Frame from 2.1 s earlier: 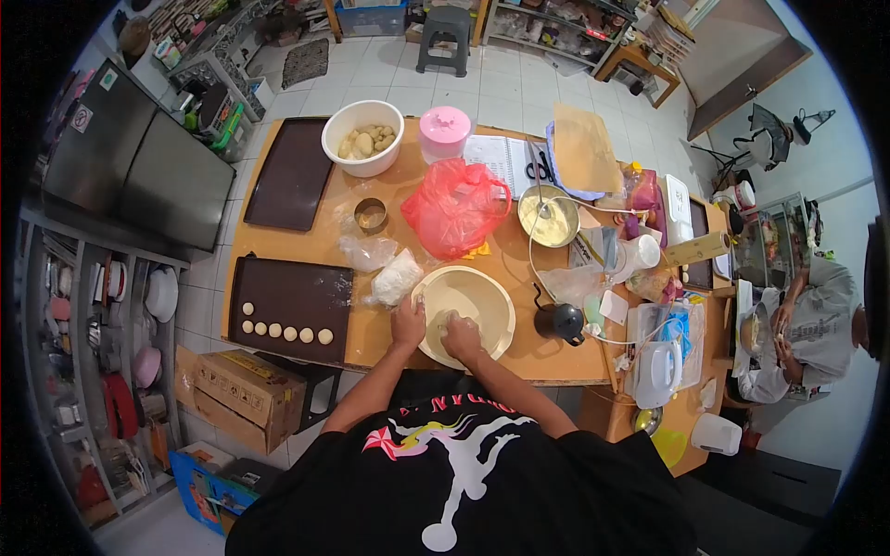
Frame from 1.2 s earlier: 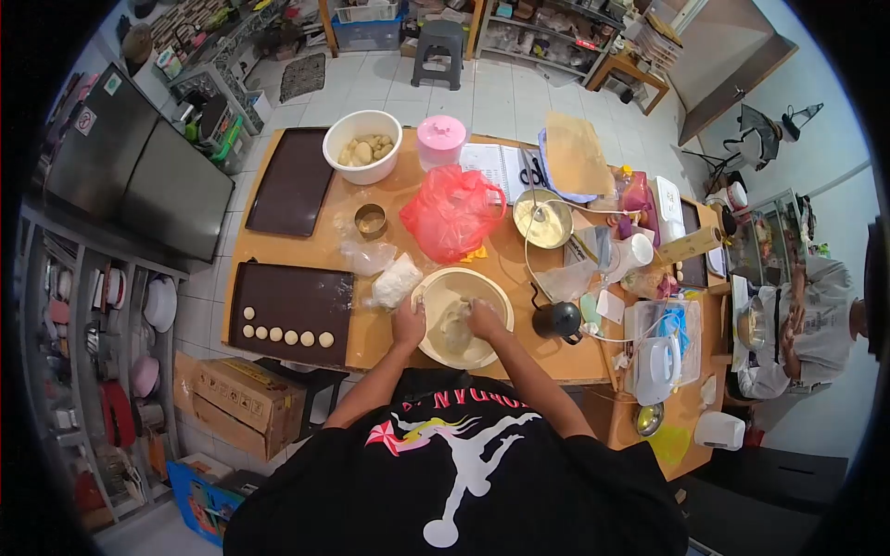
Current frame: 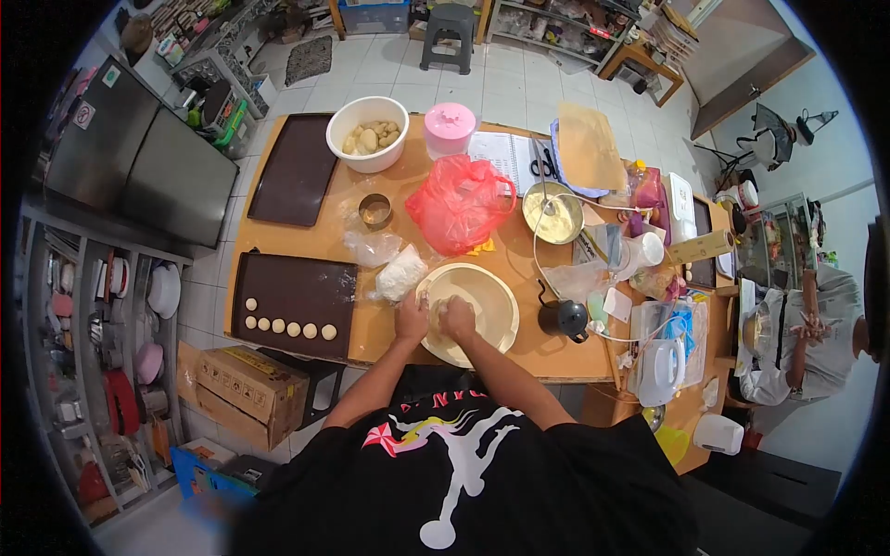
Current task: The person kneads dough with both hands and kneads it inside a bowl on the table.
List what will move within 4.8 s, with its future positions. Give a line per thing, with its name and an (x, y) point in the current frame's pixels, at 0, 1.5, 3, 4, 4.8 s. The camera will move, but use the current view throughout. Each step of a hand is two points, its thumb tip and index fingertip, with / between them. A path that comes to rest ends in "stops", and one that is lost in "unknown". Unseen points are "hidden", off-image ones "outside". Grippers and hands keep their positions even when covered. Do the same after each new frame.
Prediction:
lump of pale dough: (441, 313) (456, 345) (457, 316) (451, 322) (449, 339)
right hand: (442, 305)/(450, 308) (474, 348)/(474, 341) (452, 312)/(456, 309) (461, 319)/(467, 314) (464, 338)/(461, 333)

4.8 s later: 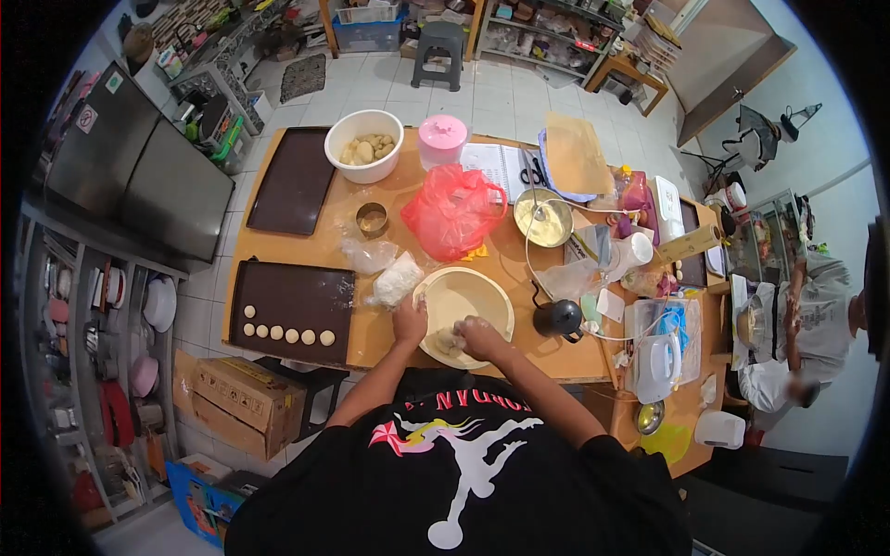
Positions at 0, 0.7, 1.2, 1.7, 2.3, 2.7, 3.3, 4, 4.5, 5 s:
lump of pale dough: (446, 341) (445, 326) (448, 324) (448, 342) (441, 335) (455, 328) (452, 325) (438, 336) (438, 335) (449, 305)
right hand: (461, 339)/(458, 335) (446, 331)/(456, 332) (458, 320)/(454, 318) (457, 342)/(460, 338) (453, 336)/(456, 331) (450, 325)/(447, 329) (469, 305)/(467, 302) (448, 334)/(447, 330) (444, 329)/(449, 326) (470, 303)/(470, 304)

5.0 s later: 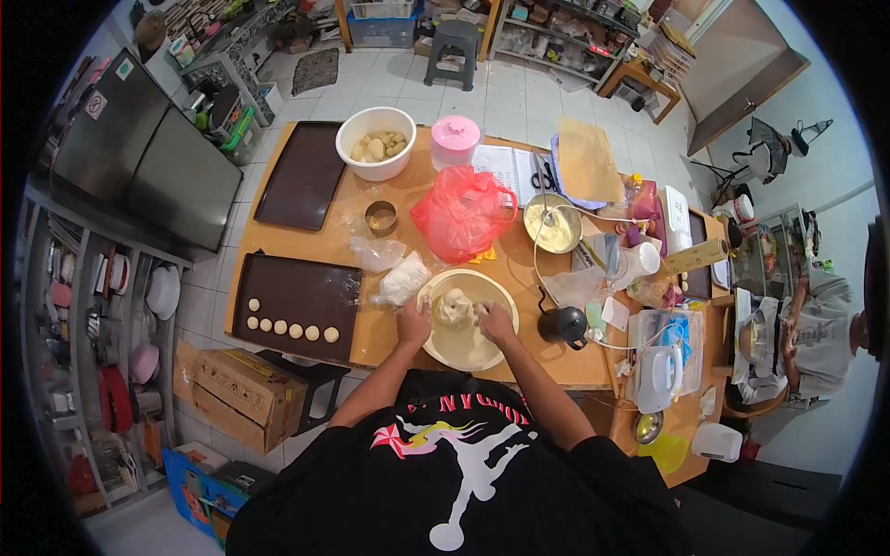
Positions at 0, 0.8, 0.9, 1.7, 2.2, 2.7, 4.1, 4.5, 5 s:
lump of pale dough: (455, 307) (441, 337) (439, 333) (451, 312) (448, 344) (437, 333) (443, 344) (439, 331) (461, 334)
right hand: (476, 306)/(476, 307) (452, 338)/(452, 335) (447, 333)/(448, 330) (458, 303)/(454, 297) (463, 355)/(461, 350) (440, 337)/(446, 329) (460, 354)/(458, 350) (444, 326)/(447, 324) (456, 330)/(450, 331)

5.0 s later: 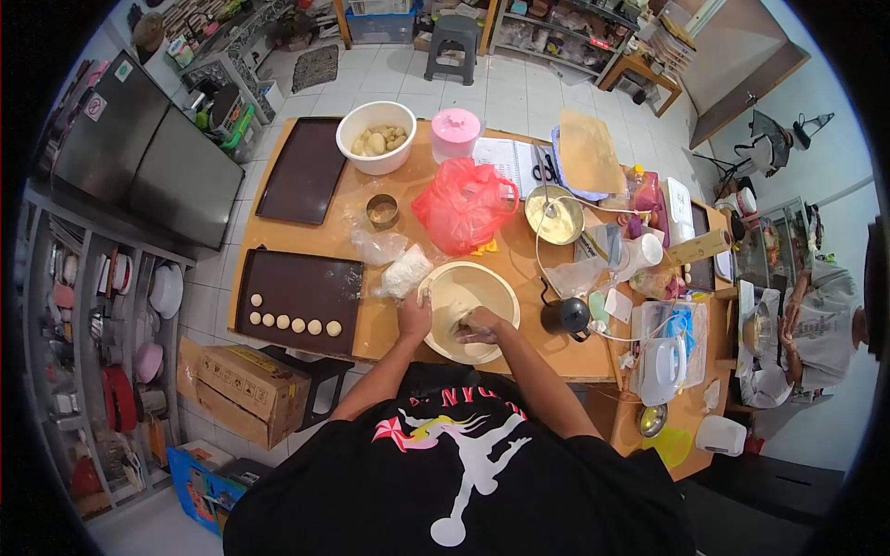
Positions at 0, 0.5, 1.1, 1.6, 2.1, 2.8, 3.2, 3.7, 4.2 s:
lump of pale dough: (463, 327) (453, 304) (448, 334) (440, 313) (465, 299) (449, 328) (448, 333) (450, 313) (477, 303)
right hand: (458, 322)/(453, 323) (457, 298)/(458, 293) (453, 339)/(456, 334) (444, 317)/(452, 317) (456, 301)/(446, 301) (462, 334)/(455, 329) (454, 336)/(457, 332) (444, 320)/(441, 323) (475, 307)/(471, 313)

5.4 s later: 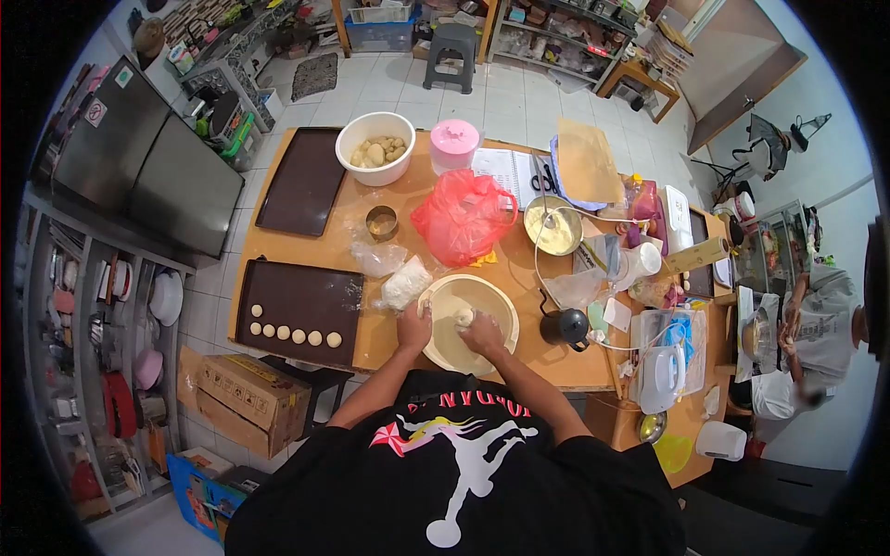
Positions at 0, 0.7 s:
left hand: (428, 303)/(421, 307) (474, 314)/(470, 303)
right hand: (458, 326)/(472, 317) (456, 330)/(474, 281)

